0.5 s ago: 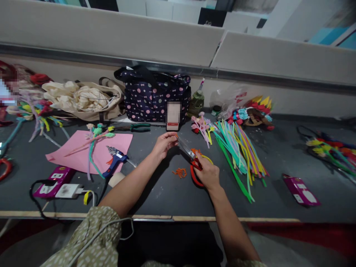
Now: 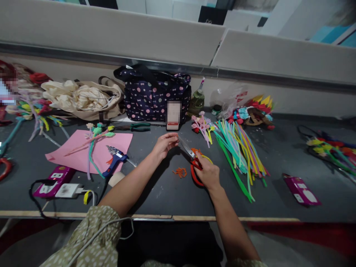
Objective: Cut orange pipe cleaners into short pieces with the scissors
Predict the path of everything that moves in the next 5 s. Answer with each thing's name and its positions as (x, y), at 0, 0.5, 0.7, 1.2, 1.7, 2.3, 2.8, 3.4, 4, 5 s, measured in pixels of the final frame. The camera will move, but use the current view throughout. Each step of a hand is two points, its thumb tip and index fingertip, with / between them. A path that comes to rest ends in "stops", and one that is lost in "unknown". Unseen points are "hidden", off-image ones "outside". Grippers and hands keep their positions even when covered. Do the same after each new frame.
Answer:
short orange pipe cleaner piece: (177, 138) (178, 138) (178, 139) (178, 138) (162, 131) (173, 135) (175, 136) stops
left hand: (178, 139)/(176, 135) (178, 139)/(176, 136) (178, 139)/(177, 136) (178, 139)/(177, 136) (163, 128)/(160, 126) (174, 136)/(172, 132) stops

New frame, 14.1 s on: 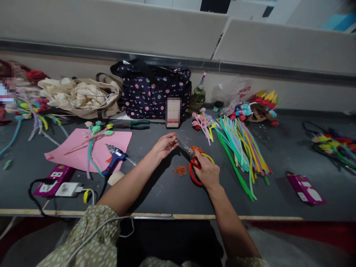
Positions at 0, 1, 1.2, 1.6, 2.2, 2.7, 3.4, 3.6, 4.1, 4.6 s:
scissors with red and yellow handles: (192, 156) (192, 157) (194, 154) (193, 158) (205, 176) (207, 186) (194, 173) (189, 165) (188, 157) (215, 164)
short orange pipe cleaner piece: (176, 136) (176, 137) (175, 136) (162, 130) (160, 152) (175, 172) hidden hidden hidden hidden
left hand: (177, 138)/(175, 135) (178, 137)/(175, 136) (177, 137)/(175, 135) (165, 127)/(162, 125) (162, 151)/(159, 148) (177, 173)/(173, 168) (170, 167)/(179, 157) (166, 161)/(176, 149) (151, 147)/(156, 140) (180, 153)/(182, 149)
right hand: (197, 161)/(195, 150) (196, 163)/(195, 152) (197, 162)/(197, 151) (197, 163)/(196, 150) (209, 181)/(209, 166) (212, 193)/(212, 179) (200, 179)/(199, 164) (195, 172)/(192, 156) (194, 165)/(193, 151) (216, 172)/(218, 162)

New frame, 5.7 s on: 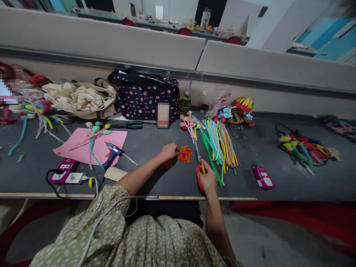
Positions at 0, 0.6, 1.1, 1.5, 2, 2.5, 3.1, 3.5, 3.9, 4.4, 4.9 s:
scissors with red and yellow handles: (200, 162) (194, 161) (192, 159) (184, 160) (175, 161) stops
short orange pipe cleaner piece: (180, 152) (178, 152) (180, 150) (167, 145) (161, 143) (159, 143) stops
left hand: (178, 154)/(177, 153) (177, 152)/(178, 151) (179, 151)/(180, 150) (168, 146)/(168, 145) (161, 144)/(162, 143) (159, 143)/(159, 142) (158, 143)/(158, 141) (157, 143)/(157, 140) (159, 144)/(158, 141) stops
right hand: (199, 168)/(202, 160) (193, 168)/(196, 159) (191, 167)/(193, 158) unknown

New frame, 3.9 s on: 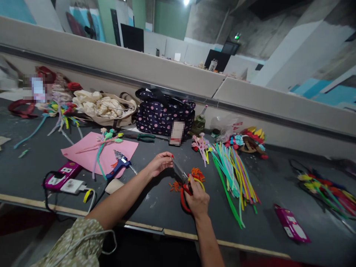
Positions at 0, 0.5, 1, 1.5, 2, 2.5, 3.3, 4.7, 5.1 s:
scissors with red and yellow handles: (186, 182) (187, 183) (187, 183) (187, 183) (187, 184) (189, 181) (192, 176) (189, 180) (189, 181)
right hand: (188, 187)/(190, 175) (189, 187)/(190, 176) (189, 187)/(190, 176) (189, 187)/(190, 176) (189, 187)/(189, 177) (189, 187)/(192, 175) (192, 185)/(198, 175) (190, 186)/(194, 175) (189, 186)/(192, 175)

